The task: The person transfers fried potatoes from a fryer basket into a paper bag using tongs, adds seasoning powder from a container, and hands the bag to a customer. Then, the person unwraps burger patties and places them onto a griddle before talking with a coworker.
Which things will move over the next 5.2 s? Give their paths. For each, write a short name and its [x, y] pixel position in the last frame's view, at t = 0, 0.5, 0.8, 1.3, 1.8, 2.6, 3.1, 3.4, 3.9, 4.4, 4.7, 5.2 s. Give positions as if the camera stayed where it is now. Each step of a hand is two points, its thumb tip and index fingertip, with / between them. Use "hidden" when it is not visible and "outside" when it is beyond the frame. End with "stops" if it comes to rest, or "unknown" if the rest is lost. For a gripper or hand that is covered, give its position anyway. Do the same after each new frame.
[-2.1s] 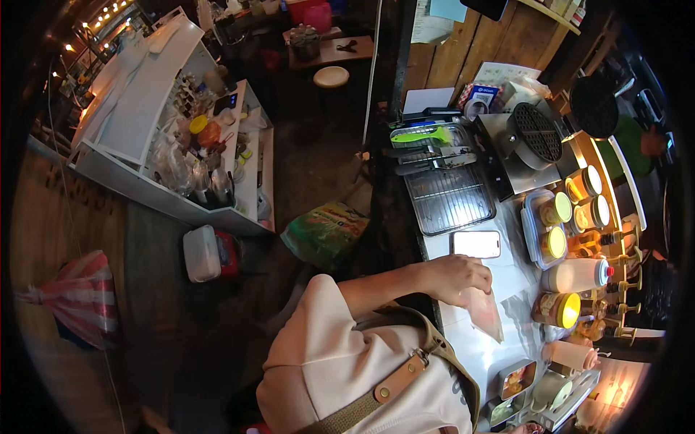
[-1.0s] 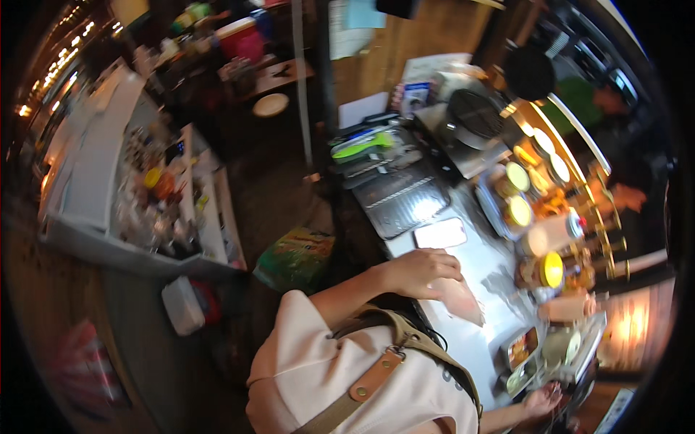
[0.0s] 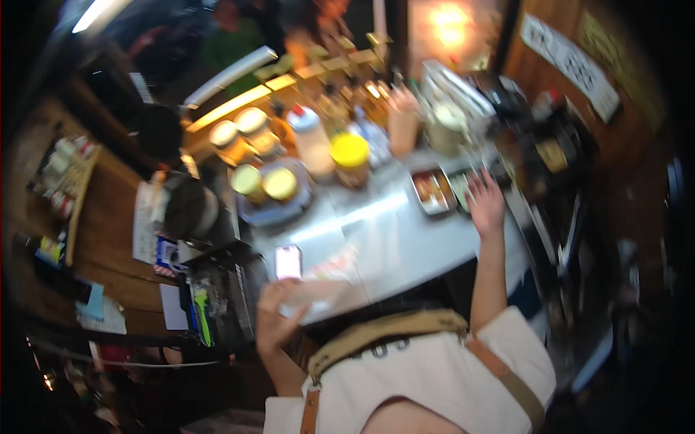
printed white paper bag: [324, 281] [236, 277] [219, 307] [216, 316] [219, 307] [224, 291] [221, 289] [217, 292] [240, 279] [269, 263] [255, 288] [237, 288]
left hand: [309, 305]/[301, 282] [231, 303]/[212, 287] [223, 332]/[204, 317] [218, 337]/[201, 324] unknown
right hand: [493, 177]/[485, 168] [388, 243]/[390, 225] [319, 285]/[287, 267] [309, 279]/[280, 278] [305, 278]/[293, 287] [342, 273]/[310, 247] [350, 273]/[332, 240] [347, 276]/[329, 244] [356, 271]/[341, 244] [408, 129]/[422, 106] outside outside

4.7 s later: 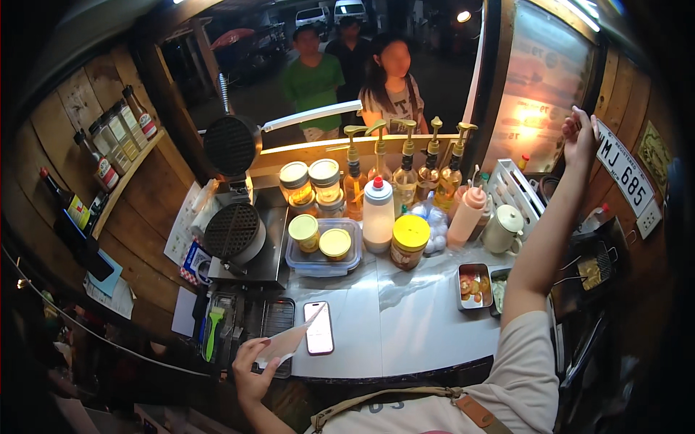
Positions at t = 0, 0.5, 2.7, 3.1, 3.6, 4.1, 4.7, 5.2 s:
printed white paper bag: [287, 341] [267, 333] [297, 302] [338, 224] [337, 226] [342, 236] [342, 232] [348, 232]
left hand: [278, 358]/[268, 341] [259, 348]/[251, 332] [279, 322]/[272, 296] [340, 254]/[338, 236] [340, 261]/[341, 248] [335, 255]/[338, 251] [334, 257]/[335, 246] [338, 262]/[338, 251]
right hand: [574, 108]/[591, 113] [579, 113]/[588, 117] [395, 353]/[380, 340] [404, 355]/[391, 343] [399, 352]/[387, 340] [394, 353]/[381, 342] [414, 338]/[408, 325] [521, 307]/[520, 300]

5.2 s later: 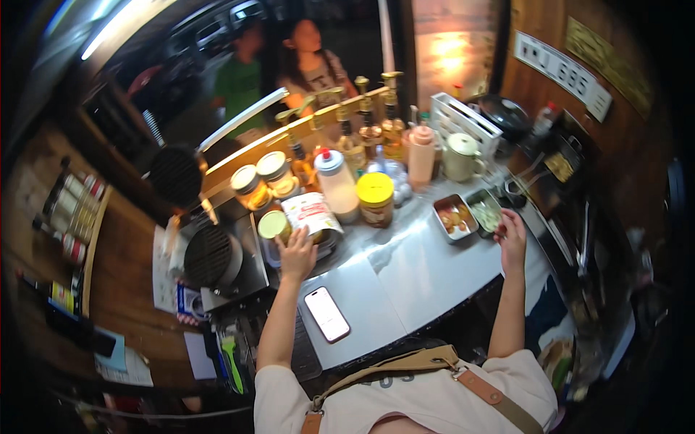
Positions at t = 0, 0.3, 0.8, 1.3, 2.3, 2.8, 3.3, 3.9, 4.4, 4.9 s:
printed white paper bag: [312, 214] [308, 216] [308, 215] [307, 215] [346, 258] [362, 278] [399, 272] [380, 293] [359, 307] [367, 299]
wire fryer basket with fries: [560, 164] [560, 164] [560, 164] [560, 164] [560, 164] [560, 164] [560, 164] [560, 164] [556, 156] [572, 138]
left hand: [315, 245]/[310, 235] [311, 249]/[308, 237] [312, 244]/[310, 231] [310, 241]/[306, 230] [334, 257]/[335, 252] [356, 278]/[357, 271] [372, 271]/[383, 265] [356, 293]/[369, 282] [328, 311]/[338, 300] [333, 305]/[343, 294]
right hand: [504, 214]/[500, 209] [488, 222]/[484, 217] [480, 227]/[477, 221] unknown

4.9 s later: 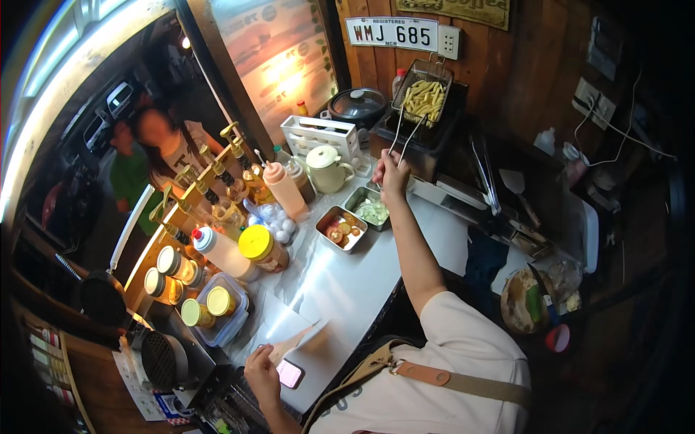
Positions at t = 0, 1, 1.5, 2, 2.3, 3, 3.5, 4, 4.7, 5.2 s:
printed white paper bag: [293, 342] [284, 344] [280, 352] [279, 356] [283, 351] [276, 357] stops
wire fryer basket with fries: [424, 95] [424, 87] [422, 91] [419, 100] [425, 103] [409, 90] [416, 98] [412, 94] [414, 98] [417, 106]
left hand: [266, 360]/[269, 347] [262, 361]/[263, 349] [260, 373]/[259, 360] [260, 376]/[259, 364] [261, 371]/[260, 360] [255, 378]/[254, 366] [252, 375]/[251, 364] [252, 376]/[251, 365] [250, 378]/[250, 367] [251, 382]/[248, 372]
right hand: [381, 153]/[378, 157] [390, 147]/[391, 150] [392, 149]/[390, 152] [390, 160]/[390, 162] [394, 163]/[394, 166] [387, 154]/[386, 156] [390, 152]/[389, 154] [392, 158]/[391, 160] [395, 153]/[394, 154] [398, 169]/[397, 168]

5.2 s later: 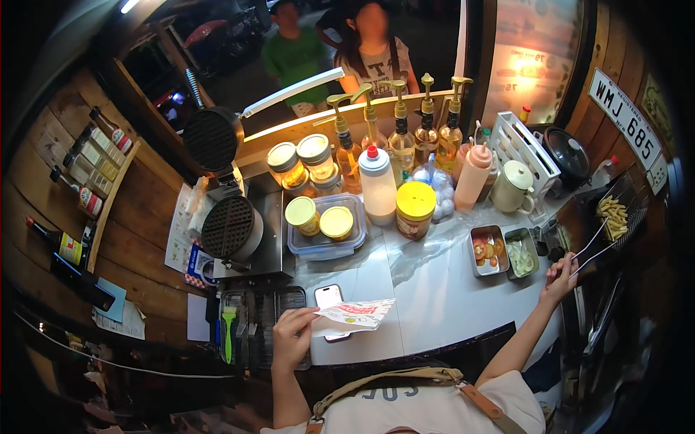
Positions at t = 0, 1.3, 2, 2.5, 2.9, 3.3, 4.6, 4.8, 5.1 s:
printed white paper bag: [353, 316] [352, 313] [351, 310] [353, 309] [341, 309] [354, 306] [332, 329] [341, 328] [381, 330]
wire fryer basket with fries: [617, 214] [623, 217] [614, 197] [622, 196] [616, 193] [630, 207] [618, 217] stops
left hand: [309, 321]/[317, 312] [307, 318]/[316, 309] [303, 318]/[310, 311] [307, 317]/[315, 309] [296, 316]/[302, 308] [303, 317]/[306, 309] [289, 322]/[297, 317] [299, 321]/[306, 317] [332, 324]/[341, 317]
right hand: [571, 251]/[570, 249] [579, 250]/[577, 251] [574, 234]/[571, 238] [578, 236]/[576, 238] [570, 233]/[565, 236] [586, 241]/[582, 245] [587, 193]/[582, 188] [601, 222]/[601, 222] [593, 326]/[606, 320]

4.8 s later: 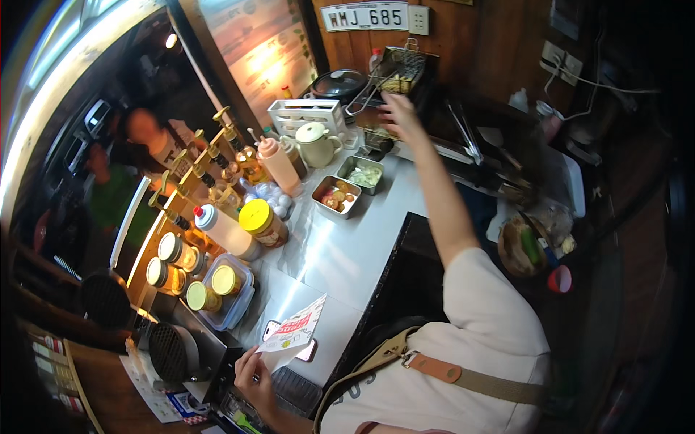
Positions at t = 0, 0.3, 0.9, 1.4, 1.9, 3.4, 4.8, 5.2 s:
printed white paper bag: [291, 334] [311, 307] [368, 230] [350, 217] [332, 221] [298, 0] [279, 120] [278, 118]
metal tongs: [465, 132] [465, 132] [480, 116] [450, 45] [418, 54] [420, 58] [468, 126] [459, 123]
left hand: [261, 357]/[261, 349] [278, 335]/[277, 324] [327, 251]/[332, 236] [310, 233]/[314, 225] [294, 239]/[296, 232] [274, 19]/[269, 8] [250, 133]/[249, 112] [252, 131]/[251, 112]
right hand: [389, 94]/[393, 95] [474, 151]/[478, 137] [491, 130]/[497, 120] [489, 59]/[488, 51] [443, 44]/[441, 38] [449, 48]/[449, 42] [481, 152]/[484, 144] [398, 101]/[396, 107]

